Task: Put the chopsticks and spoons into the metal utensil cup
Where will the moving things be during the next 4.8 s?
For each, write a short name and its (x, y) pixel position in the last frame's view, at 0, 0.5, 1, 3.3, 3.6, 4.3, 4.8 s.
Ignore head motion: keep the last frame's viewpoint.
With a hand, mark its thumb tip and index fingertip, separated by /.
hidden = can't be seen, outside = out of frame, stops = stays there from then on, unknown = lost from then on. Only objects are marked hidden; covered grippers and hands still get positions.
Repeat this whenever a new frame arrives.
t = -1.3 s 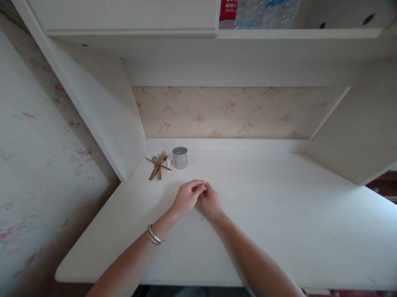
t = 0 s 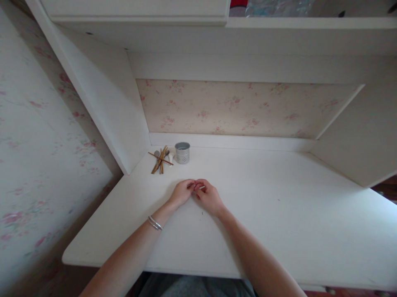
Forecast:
wooden chopstick: (161, 158) (161, 158) (161, 158) (161, 158) (161, 158) (159, 172) (158, 182)
long metal spoon: (157, 160) (157, 160) (157, 160) (157, 160) (157, 160) (157, 168) (157, 174)
white ceramic spoon: (171, 158) (171, 158) (171, 158) (171, 158) (171, 158) (172, 170) (172, 178)
left hand: (195, 185)/(200, 185) (194, 188)/(201, 185) (194, 190)/(201, 186) (198, 189)/(200, 187) (185, 172)/(188, 170) unknown

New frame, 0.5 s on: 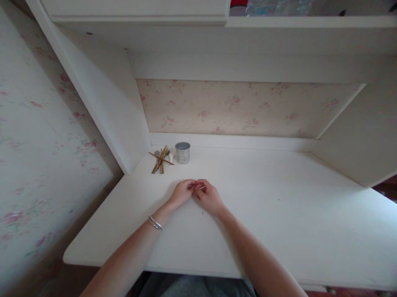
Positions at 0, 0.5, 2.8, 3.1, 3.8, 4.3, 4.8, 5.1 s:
wooden chopstick: (161, 158) (161, 158) (161, 158) (161, 158) (159, 172) (158, 182) (161, 198) (161, 198)
long metal spoon: (157, 160) (157, 160) (157, 160) (157, 160) (157, 168) (158, 174) (158, 178) (158, 177)
white ceramic spoon: (171, 158) (171, 158) (171, 158) (171, 158) (172, 169) (172, 178) (177, 194) (176, 194)
left hand: (195, 188)/(201, 185) (194, 190)/(202, 186) (198, 189)/(201, 187) (185, 172)/(188, 170) unknown

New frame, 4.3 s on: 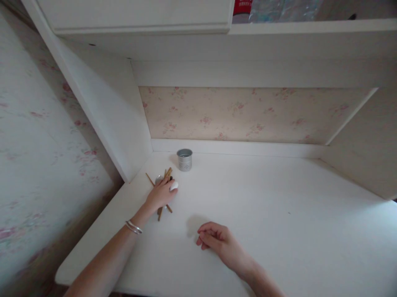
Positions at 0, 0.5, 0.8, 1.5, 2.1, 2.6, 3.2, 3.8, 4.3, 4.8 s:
metal utensil cup: (185, 160) (185, 160) (183, 158) (211, 196) (211, 201) stops
wooden chopstick: (159, 192) (161, 210) (161, 211) (161, 212) (162, 211) (165, 208) (167, 203) (195, 156) (211, 177) (215, 180)
long metal spoon: (158, 183) (154, 188) (151, 186) (153, 214) stops
white ceramic spoon: (174, 187) (174, 205) (169, 203) (171, 217) stops
left hand: (176, 189)/(176, 182) (183, 202)/(180, 190) (177, 198)/(177, 192) (158, 190)/(156, 193) (162, 196)/(160, 194) (164, 197)/(163, 200) (169, 191)/(171, 188) (199, 155)/(192, 145) (213, 178)/(214, 180) (213, 189)/(210, 179)
right hand: (199, 232)/(197, 236) (188, 180)/(188, 171) (183, 162)/(186, 158) (216, 201)/(215, 199) (222, 211)/(225, 198) (231, 199)/(229, 194) (227, 202)/(225, 197) (225, 205)/(221, 202) stops

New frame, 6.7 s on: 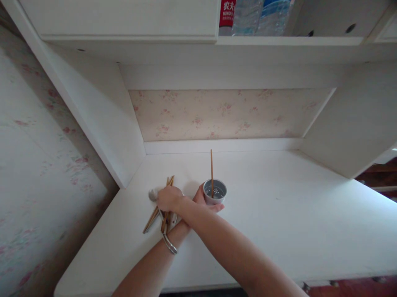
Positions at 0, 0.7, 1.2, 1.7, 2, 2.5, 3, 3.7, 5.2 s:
wooden chopstick: hidden (173, 205) (175, 184) (195, 163) (238, 159) (217, 175) (217, 175) (215, 175) (220, 176)
right hand: (160, 202)/(162, 201) (166, 199)/(167, 198) (176, 182)/(174, 177) (194, 168)/(198, 153) (242, 156)/(234, 154) (222, 171)/(218, 174) (220, 171)/(216, 177) (218, 174)/(215, 182) (226, 183)/(219, 182)

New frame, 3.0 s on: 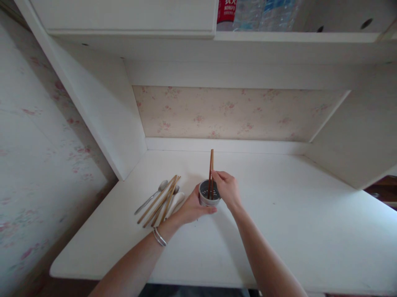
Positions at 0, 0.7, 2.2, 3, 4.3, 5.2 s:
wooden chopstick: (156, 200) (156, 200) (161, 198) (183, 165) (212, 175) (214, 175)
left hand: (218, 211)/(211, 186) (218, 211)/(211, 185) (177, 190)/(172, 195) (180, 151)/(181, 156) (211, 182)/(209, 174) unknown
right hand: (214, 170)/(210, 176) (212, 173)/(209, 180) (220, 183)/(213, 181) (220, 182)/(213, 181) (220, 183)/(214, 180) (155, 197)/(158, 199)

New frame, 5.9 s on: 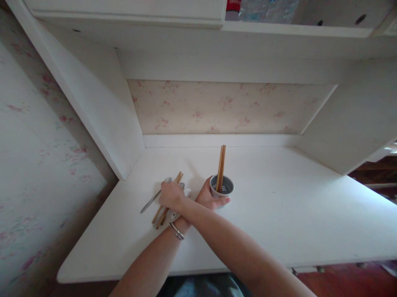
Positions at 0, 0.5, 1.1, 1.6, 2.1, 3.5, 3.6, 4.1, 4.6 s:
wooden chopstick: (165, 196) (167, 195) (179, 169) (245, 155) (230, 166) (225, 169) stops
left hand: (232, 201)/(222, 178) (233, 203)/(223, 179) (230, 201)/(222, 182) (232, 201)/(223, 179) (231, 203)/(222, 179) (233, 202)/(226, 180) (231, 204)/(224, 180) (185, 187)/(183, 189) (178, 192)/(174, 197)

